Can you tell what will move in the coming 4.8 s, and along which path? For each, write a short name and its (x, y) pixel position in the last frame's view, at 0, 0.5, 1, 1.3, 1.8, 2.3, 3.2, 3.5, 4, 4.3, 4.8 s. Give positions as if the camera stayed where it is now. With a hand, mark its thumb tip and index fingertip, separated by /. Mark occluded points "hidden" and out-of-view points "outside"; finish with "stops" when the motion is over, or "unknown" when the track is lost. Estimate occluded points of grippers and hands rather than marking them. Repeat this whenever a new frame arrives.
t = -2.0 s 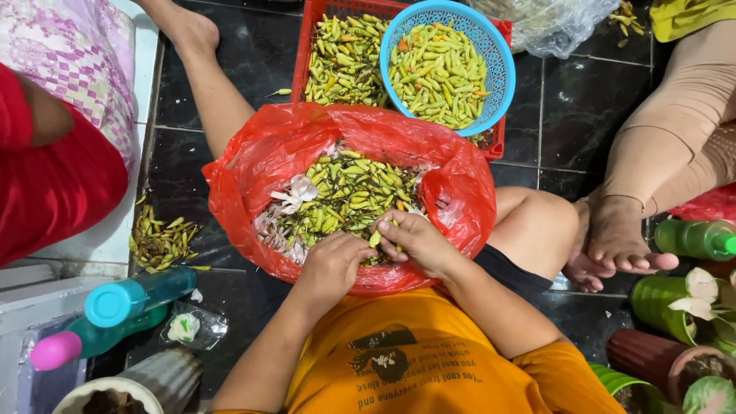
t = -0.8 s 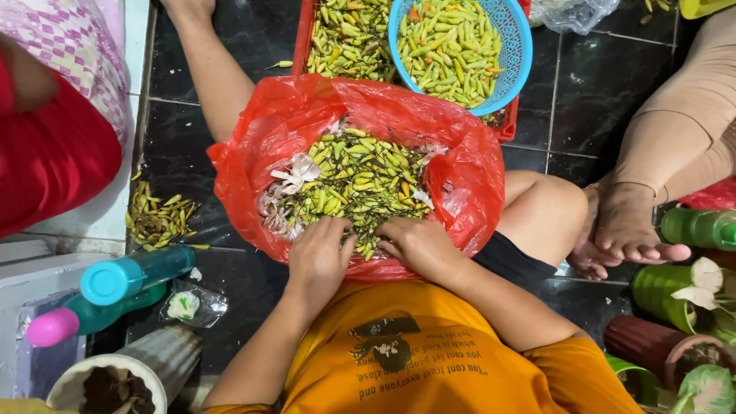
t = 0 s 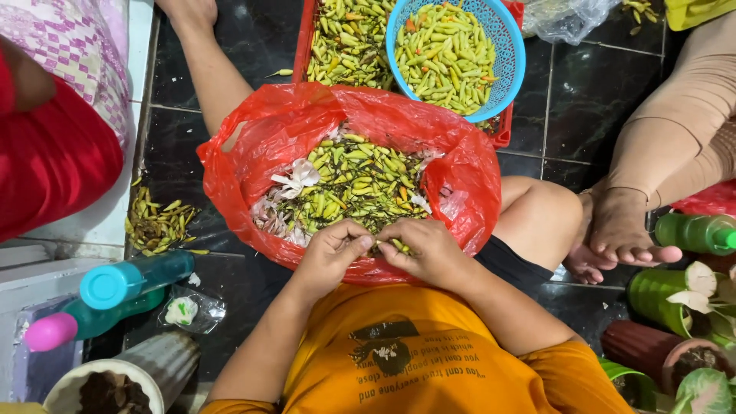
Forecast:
handful of green chilies: (398, 245) (408, 245) (405, 263) (409, 232) (404, 230) (429, 234) (429, 225) (422, 241) (440, 216) (482, 108) hidden
left hand: (370, 243)/(374, 247) (353, 260)/(356, 267) (373, 250)/(364, 250) (367, 236)/(366, 235) (370, 233)/(371, 238) (341, 229)/(346, 236) (388, 218)/(390, 216) (388, 221)/(386, 222) (366, 216)/(366, 226) (363, 224)/(368, 217) (400, 232)/(398, 223)
right hand: (381, 245)/(380, 238) (393, 262)/(390, 258) (398, 274)/(389, 273) (401, 230)/(393, 226) (384, 240)/(381, 226) (414, 248)/(411, 239) (405, 225)/(406, 216) (403, 232)/(400, 225) (421, 217)/(422, 208) (455, 116)/(459, 105) (432, 76)/(427, 53)

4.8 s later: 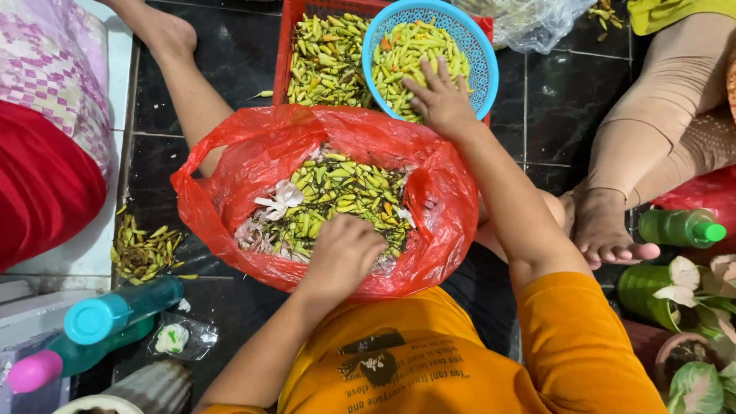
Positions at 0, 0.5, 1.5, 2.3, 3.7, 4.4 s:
handful of green and orange chilies: hidden hidden hidden hidden (368, 233) (361, 250)
left hand: (386, 251)/(384, 242) (393, 256)/(389, 248) (364, 249)/(368, 251) (335, 293)/(321, 282) (349, 255)/(350, 244) (344, 263)/(341, 260)
right hand: (408, 98)/(403, 77) (420, 109)/(418, 84) (393, 224)/(383, 231) (359, 248)/(367, 245) (374, 225)/(371, 223) (359, 262)/(354, 240)

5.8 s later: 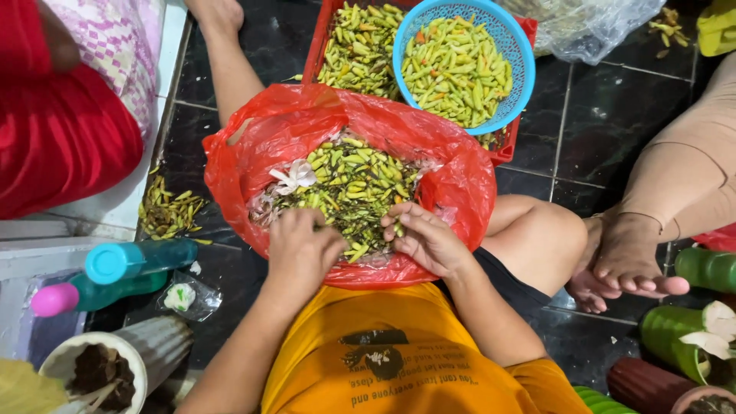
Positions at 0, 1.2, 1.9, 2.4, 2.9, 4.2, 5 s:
handful of green and orange chilies: (397, 228) (387, 227) (398, 212) (381, 229) (384, 249) (395, 212) (406, 209)
left hand: (345, 243)/(336, 241) (367, 245)/(368, 242) (343, 258)/(335, 249) (350, 249)/(353, 245) (368, 258)/(371, 262) (358, 223)/(359, 208) (373, 203)/(375, 198)
right hand: (403, 216)/(392, 209) (383, 234)/(384, 226) (400, 224)/(396, 206) (373, 239)/(369, 214) (377, 225)/(377, 235) (394, 214)/(390, 203) (392, 205)/(388, 198)

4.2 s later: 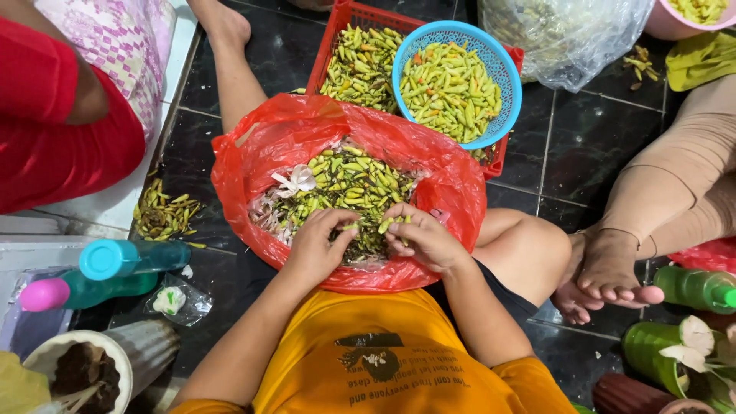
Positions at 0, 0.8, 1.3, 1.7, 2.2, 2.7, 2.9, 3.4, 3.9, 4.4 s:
handful of green and orange chilies: (392, 224) (402, 223) (401, 228) (425, 219) (408, 228) (393, 236) (397, 237) (444, 223) (435, 223) (423, 226)
left hand: (356, 234)/(358, 219) (371, 215)/(374, 211) (374, 219)/(374, 226) (358, 239)/(370, 237) (358, 237)/(357, 229) (367, 246)/(365, 238) (364, 236)/(367, 241) (402, 229)/(402, 229) (400, 220)/(400, 212) (398, 229)/(401, 234)
right hand: (391, 227)/(387, 216) (389, 219)/(385, 212) (382, 229)/(385, 221) (429, 215)/(422, 201) (393, 228)/(390, 220) (376, 238)/(374, 228) (378, 238)/(375, 229) (451, 201)/(441, 204) (418, 221)/(417, 208) (414, 228)/(414, 219)

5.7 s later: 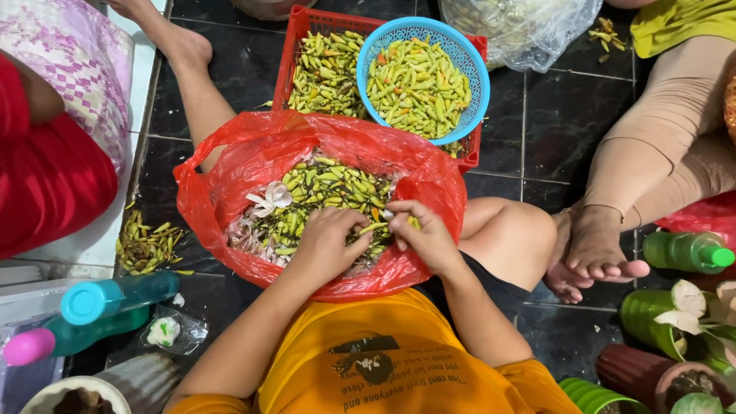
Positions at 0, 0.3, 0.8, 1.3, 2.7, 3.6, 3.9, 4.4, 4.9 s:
handful of green and orange chilies: (411, 223) (399, 229) (377, 246) (403, 223) (365, 234) (361, 257) (389, 214) hidden hidden
left hand: (369, 237)/(364, 228) (363, 245)/(366, 240) (359, 248)/(360, 260) (327, 242)/(329, 237) (325, 227)/(325, 231) (320, 212)/(321, 217) (282, 208)/(278, 203) (269, 234)/(273, 229) (311, 239)/(310, 214)
right hand: (393, 222)/(391, 207) (381, 226)/(379, 222) (378, 227)/(370, 234) (397, 203)/(397, 201) (349, 236)/(341, 240) (345, 275)/(340, 265) (384, 210)/(376, 200) (421, 75)/(417, 66) (421, 97)/(419, 69)

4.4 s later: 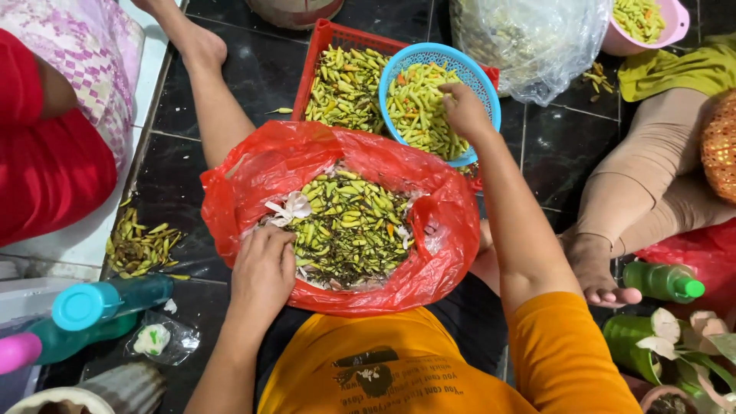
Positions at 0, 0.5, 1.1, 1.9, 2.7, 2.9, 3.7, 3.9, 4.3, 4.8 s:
spoiled brownish chili: hidden hidden hidden hidden hidden hidden (350, 243) (228, 222) hidden hidden
left hand: (291, 245)/(294, 240) (329, 251)/(329, 226) (303, 271)/(285, 241) (384, 258)/(374, 240) (170, 232)/(160, 235) (165, 233)/(144, 244) (340, 248)/(341, 241) (224, 229)/(219, 225) (157, 235)/(140, 225) (334, 251)/(338, 244)
right hand: (445, 96)/(441, 86) (445, 119)/(446, 91) (333, 244)/(337, 241) (384, 245)/(383, 237) (369, 227)/(370, 223) (347, 244)/(354, 248) (364, 250)/(360, 240) (371, 233)/(369, 224) (355, 254)/(356, 249) (365, 250)/(367, 242)

